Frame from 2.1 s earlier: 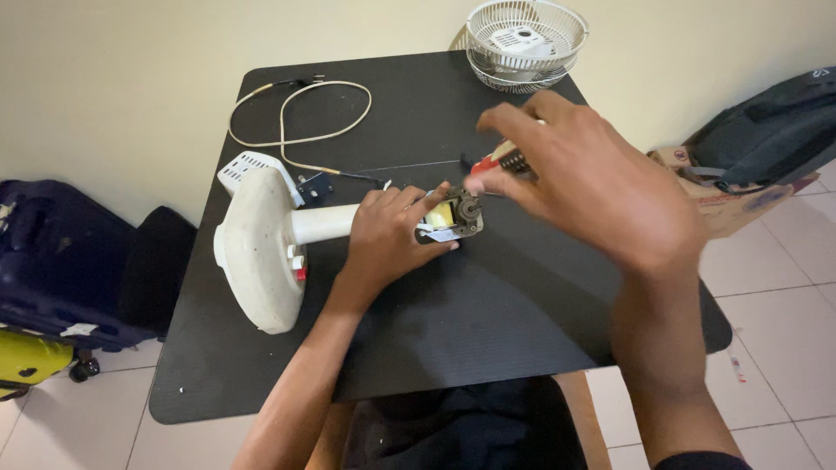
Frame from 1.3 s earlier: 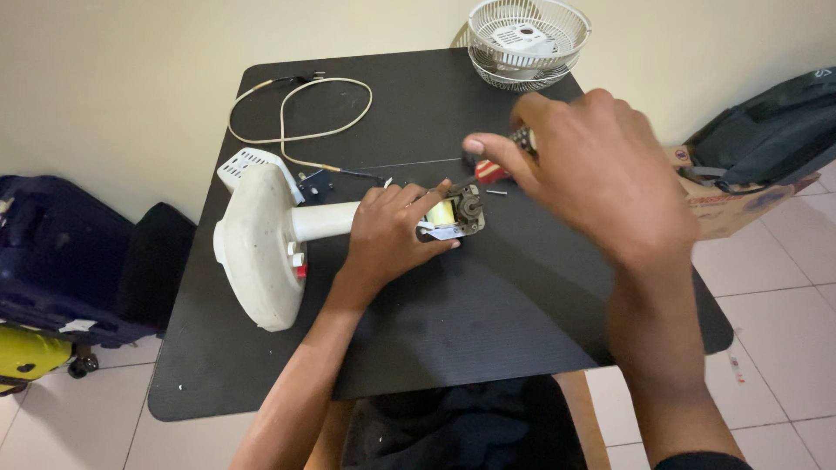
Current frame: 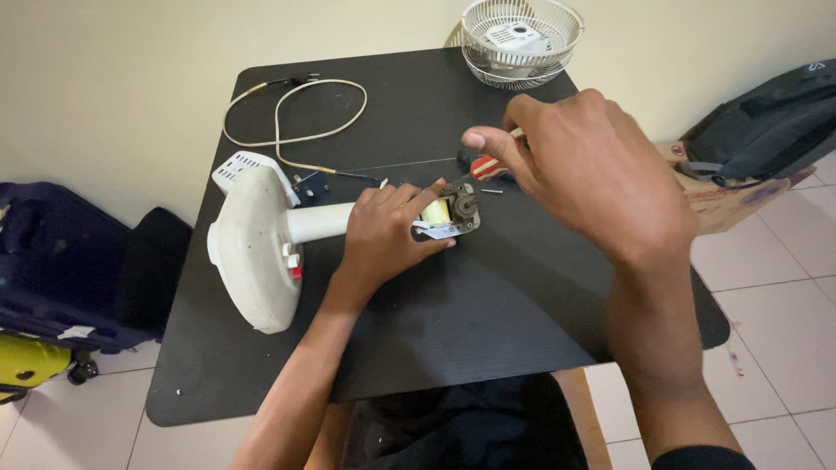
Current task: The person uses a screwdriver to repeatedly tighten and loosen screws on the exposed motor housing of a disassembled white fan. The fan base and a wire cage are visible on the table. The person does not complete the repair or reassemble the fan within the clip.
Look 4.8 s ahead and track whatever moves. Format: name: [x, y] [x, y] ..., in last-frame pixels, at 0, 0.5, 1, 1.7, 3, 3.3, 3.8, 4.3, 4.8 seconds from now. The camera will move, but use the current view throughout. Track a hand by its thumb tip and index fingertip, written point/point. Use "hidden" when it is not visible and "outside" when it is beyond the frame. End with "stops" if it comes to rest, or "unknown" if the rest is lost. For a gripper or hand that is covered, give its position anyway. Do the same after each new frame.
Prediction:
flag-pattern screwdriver: [490, 166] [471, 167] [477, 170] [476, 172] [490, 174] [496, 167] [478, 169] [497, 173] [490, 157]
left hand: [451, 249]/[442, 183] [449, 247]/[444, 181] [453, 249]/[444, 182] [451, 249]/[446, 182] [452, 248]/[445, 183] [460, 246]/[438, 180] [455, 231]/[446, 182] stops
right hand: [482, 153]/[528, 141] [445, 196]/[459, 134] [479, 189]/[470, 144] [481, 199]/[457, 156] [487, 160]/[533, 145] [496, 191]/[499, 130] [477, 193]/[468, 146] [497, 162]/[538, 131] [471, 169]/[489, 111]

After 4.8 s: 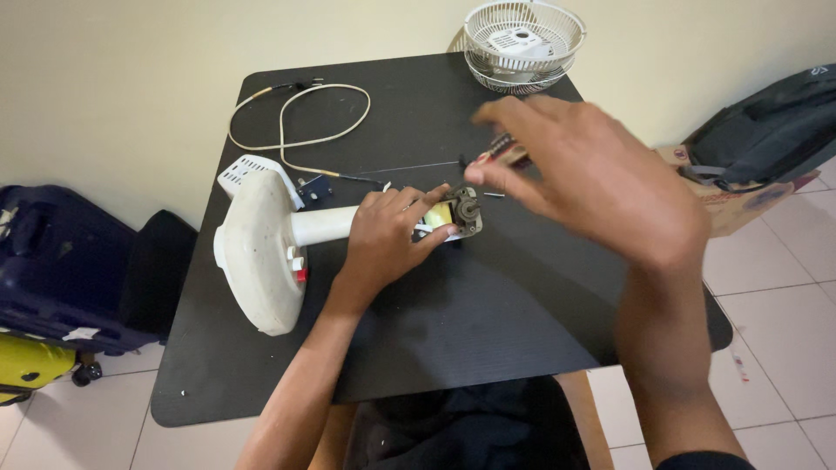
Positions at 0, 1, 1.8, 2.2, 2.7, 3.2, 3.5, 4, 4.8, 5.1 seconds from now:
flag-pattern screwdriver: [490, 159] [480, 169] [485, 164] [479, 167] [493, 164] [489, 169] [492, 175] [489, 166] [494, 179] [492, 163]
right hand: [471, 171]/[489, 114] [491, 191]/[465, 138] [496, 183]/[482, 133] [471, 170]/[483, 119] [486, 143]/[523, 121] [491, 188]/[487, 134] [489, 175]/[514, 147] [484, 161]/[501, 114] [493, 161]/[545, 156] [484, 176]/[502, 123]

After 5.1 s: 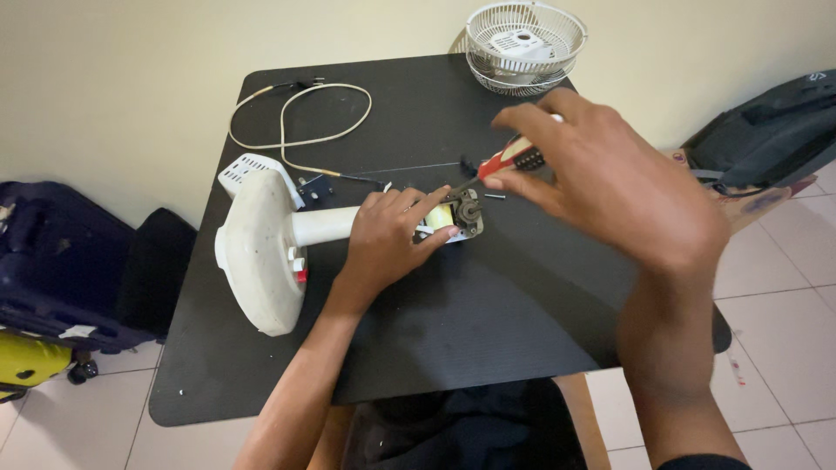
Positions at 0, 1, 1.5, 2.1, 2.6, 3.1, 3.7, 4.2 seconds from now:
right hand: [491, 176]/[510, 123] [497, 194]/[494, 154] [484, 188]/[480, 140] [499, 159]/[530, 148] [506, 174]/[544, 145] [490, 164]/[512, 120] [509, 159]/[544, 145] [489, 184]/[510, 122]

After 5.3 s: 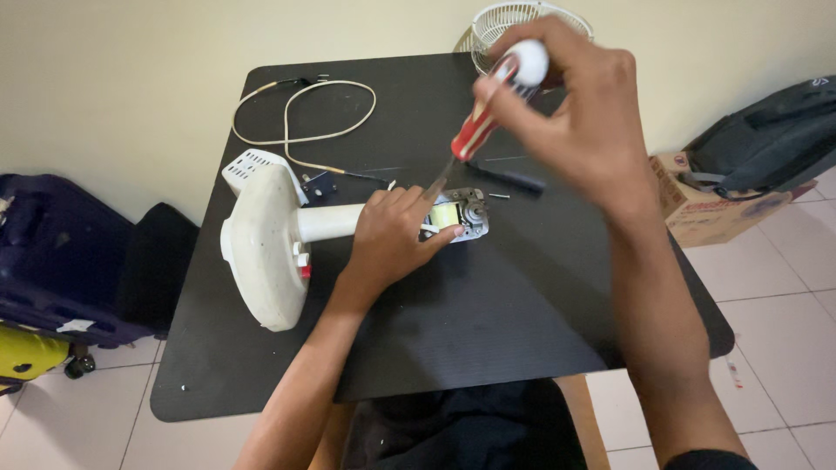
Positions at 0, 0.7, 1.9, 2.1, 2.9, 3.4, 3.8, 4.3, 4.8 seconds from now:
flag-pattern screwdriver: [474, 133] [495, 174] [494, 183] [492, 184] [493, 187] [492, 184] [490, 188] [491, 189] [496, 175]
right hand: [487, 88]/[502, 61] [448, 184]/[463, 171] [451, 198]/[464, 177] [459, 200]/[463, 188] [457, 201]/[465, 188] [450, 195]/[459, 186] [456, 202]/[456, 192] [456, 205]/[454, 191] [475, 193]/[476, 177]

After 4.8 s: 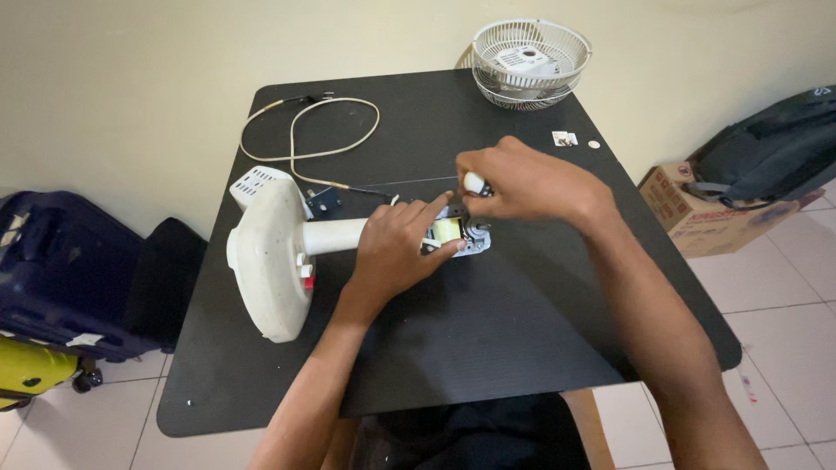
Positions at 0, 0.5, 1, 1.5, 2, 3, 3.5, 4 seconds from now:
flag-pattern screwdriver: [496, 189] [538, 196] [532, 213] [534, 217] [537, 213] stops
left hand: [464, 249]/[446, 197] [463, 241]/[454, 211] [462, 242]/[454, 210] [466, 240]/[456, 208] [460, 233]/[448, 203] stops
right hand: [475, 208]/[476, 192] [507, 216]/[510, 199] [514, 224]/[503, 208] [507, 218]/[504, 202] [506, 219]/[509, 201] [515, 223]/[513, 211] [509, 222]/[507, 206] [508, 216]/[507, 203]

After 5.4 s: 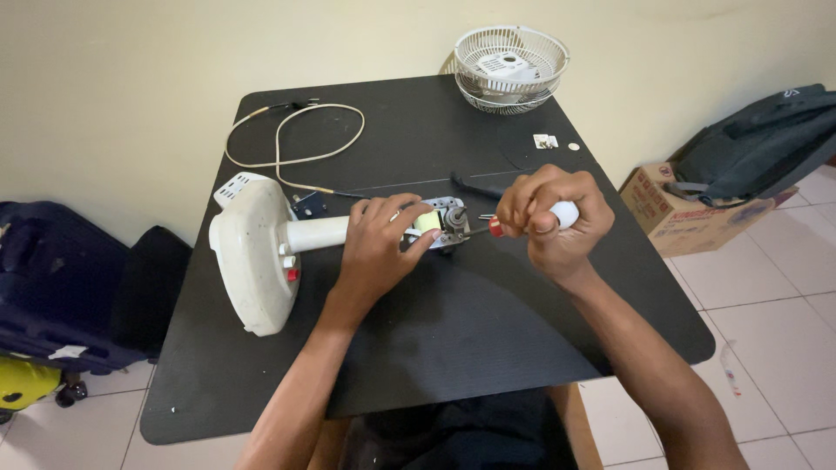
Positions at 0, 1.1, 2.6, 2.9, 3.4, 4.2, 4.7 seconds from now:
flag-pattern screwdriver: [507, 226] [477, 212] [489, 210] [496, 220] [512, 204] [519, 214] [516, 216]
left hand: [435, 237]/[426, 209] [430, 242]/[431, 213] [427, 225]/[422, 208] [436, 241]/[426, 213] [436, 255]/[428, 214] [436, 265]/[424, 201] [437, 262]/[423, 202]
right hand: [542, 224]/[538, 209] [441, 227]/[483, 211] [541, 144]/[496, 169] [554, 144]/[500, 169] [539, 165]/[544, 145] [522, 206]/[548, 170] [517, 222]/[543, 179]

